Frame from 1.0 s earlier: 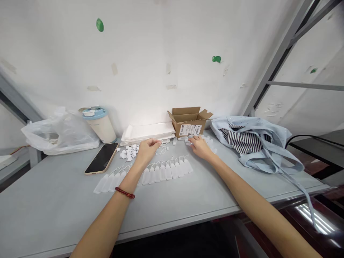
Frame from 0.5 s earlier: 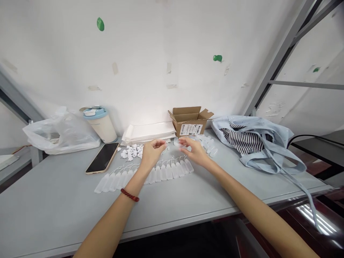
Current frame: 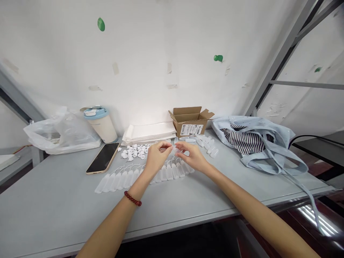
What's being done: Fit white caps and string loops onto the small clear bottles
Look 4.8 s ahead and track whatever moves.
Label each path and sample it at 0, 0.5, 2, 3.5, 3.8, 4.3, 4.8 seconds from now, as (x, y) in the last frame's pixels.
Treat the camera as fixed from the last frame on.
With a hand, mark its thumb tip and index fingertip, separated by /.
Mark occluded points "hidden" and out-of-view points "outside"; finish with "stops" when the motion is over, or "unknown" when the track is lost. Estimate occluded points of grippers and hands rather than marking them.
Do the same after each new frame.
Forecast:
small clear bottle: (176, 150) (176, 149) (182, 151) (194, 165) stops
white cap with string loop: (172, 146) (174, 145) (180, 142) hidden hidden hidden (190, 159)
left hand: (173, 147)/(173, 148) (175, 150)/(179, 146) (184, 156)/(184, 143) (197, 169)/(194, 162) (196, 170)/(193, 162) (196, 170)/(194, 163) (178, 149)/(175, 145)
right hand: (176, 153)/(173, 146) (178, 150)/(174, 144) (184, 144)/(178, 144) (198, 160)/(197, 164) (197, 161)/(195, 164) (197, 162)/(196, 165) (196, 158)/(196, 160)

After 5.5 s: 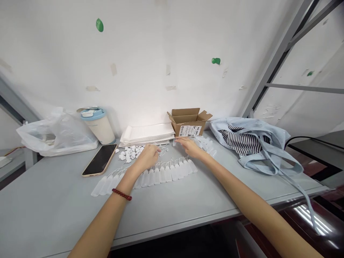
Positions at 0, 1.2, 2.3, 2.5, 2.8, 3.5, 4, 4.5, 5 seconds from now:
small clear bottle: (175, 143) (179, 145) (174, 148) (174, 149) (173, 151) (172, 153) (172, 154) (173, 152) (173, 150)
white cap with string loop: (160, 149) (159, 144) (167, 147) (168, 147) (167, 148) (166, 148) (166, 150) (170, 147) (172, 145)
left hand: (155, 153)/(162, 152) (158, 145)/(160, 145) (168, 146)/(167, 146) (168, 147)/(167, 146) (170, 148)/(168, 148) (170, 147)/(168, 151) (171, 148)/(168, 153) (173, 149)/(172, 148) (173, 151)/(175, 144)
right hand: (184, 145)/(174, 142) (187, 147)/(176, 145) (179, 150)/(173, 147) (177, 152)/(171, 148) (176, 152)/(170, 148) (175, 157)/(166, 146) (176, 156)/(167, 148) (173, 156)/(169, 147) (175, 152)/(171, 145)

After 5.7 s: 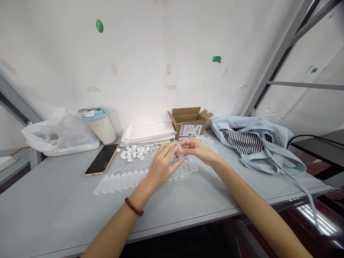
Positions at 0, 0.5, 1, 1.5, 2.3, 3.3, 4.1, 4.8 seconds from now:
small clear bottle: (181, 153) (185, 156) (194, 156) (200, 163) stops
white cap with string loop: (178, 145) (183, 147) (192, 148) (197, 156) hidden hidden (196, 159) (196, 159)
left hand: (183, 159)/(183, 146) (186, 161)/(188, 148) (195, 161)/(196, 151) (202, 168)/(199, 161) (200, 171)/(199, 165) (198, 171)/(199, 165) (196, 162)/(192, 149) (163, 151)/(169, 153)
right hand: (180, 151)/(176, 149) (185, 152)/(180, 151) (193, 151)/(194, 156) (197, 159)/(201, 162) (200, 163)/(201, 165) (199, 163)/(200, 165) (201, 153)/(201, 154) (216, 156)/(213, 151)

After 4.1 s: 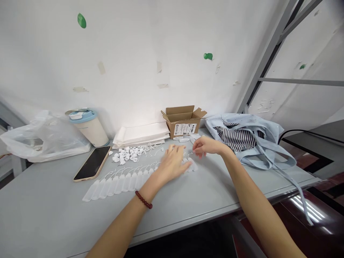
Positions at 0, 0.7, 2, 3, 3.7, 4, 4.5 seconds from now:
small clear bottle: hidden (207, 151) (201, 142) (174, 147) stops
white cap with string loop: hidden (161, 146) (164, 144) (170, 144) (171, 140) (173, 139) (174, 138)
left hand: (190, 161)/(186, 148) (157, 152)/(163, 153) (165, 147)/(166, 145) (171, 146)/(173, 145) (170, 147)/(175, 141) (171, 147)/(177, 143) (170, 146)/(174, 142)
right hand: (195, 152)/(195, 153) (210, 154)/(207, 150) (204, 144)/(207, 141) (174, 150)/(171, 146) (174, 146)/(174, 142) (174, 146)/(176, 142) (176, 144)/(174, 142)

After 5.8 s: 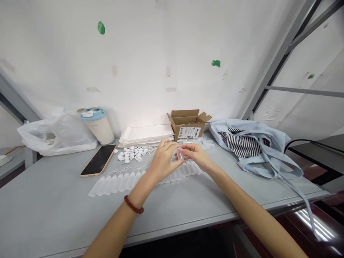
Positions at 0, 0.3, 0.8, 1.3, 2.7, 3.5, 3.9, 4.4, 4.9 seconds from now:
small clear bottle: (180, 155) (161, 179) (136, 201) (137, 206) stops
small clear bottle: hidden hidden hidden hidden (198, 145) (195, 146) (193, 146) (182, 147) (167, 159)
white cap with string loop: (178, 147) (162, 168) (138, 189) (139, 193) stops
white cap with string loop: hidden hidden hidden hidden (148, 150) (149, 150) (145, 152) (146, 154) (161, 155)
left hand: (183, 158)/(183, 148) (161, 185)/(167, 169) (136, 208)/(141, 189) (137, 213)/(143, 196) (143, 153)/(151, 151) (149, 151)/(153, 150) (150, 150)/(152, 150) (156, 152)/(156, 152) (164, 156)/(163, 156)
right hand: (179, 148)/(177, 152) (180, 146)/(177, 154) (182, 145)/(181, 152) (183, 144)/(183, 151) (203, 145)/(199, 142) (202, 145)/(194, 144) (197, 146)/(191, 144) (183, 149)/(181, 146) (169, 163)/(167, 160)

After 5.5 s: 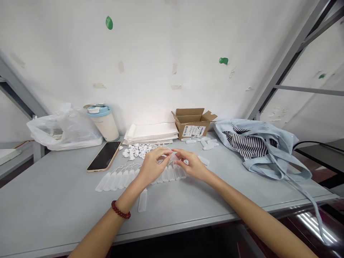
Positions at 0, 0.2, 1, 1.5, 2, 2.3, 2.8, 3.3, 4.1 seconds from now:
small clear bottle: (174, 157) (173, 157) (172, 165) (162, 189) (154, 197) (153, 198) (153, 198) (152, 198) (150, 201)
small clear bottle: (205, 161) (205, 161) (205, 161) (205, 161) (205, 161) (206, 161) (209, 165) stops
white cap with string loop: (171, 153) (172, 152) (171, 156) (163, 178) (155, 185) (155, 185) (155, 185) (154, 186) (152, 188)
left hand: (170, 156)/(175, 155) (170, 157)/(176, 155) (174, 170)/(174, 158) (161, 195)/(164, 179) (153, 205)/(157, 188) (152, 205)/(157, 189) (152, 204)/(157, 188) (151, 206)/(155, 189) (149, 207)/(154, 195)
right hand: (176, 160)/(170, 151) (175, 160)/(170, 152) (171, 160)/(173, 159) (165, 185)/(164, 182) (200, 149)/(201, 150) (202, 162)/(202, 158) (206, 165)/(205, 161) (207, 167)/(208, 164) (207, 167)/(207, 164)

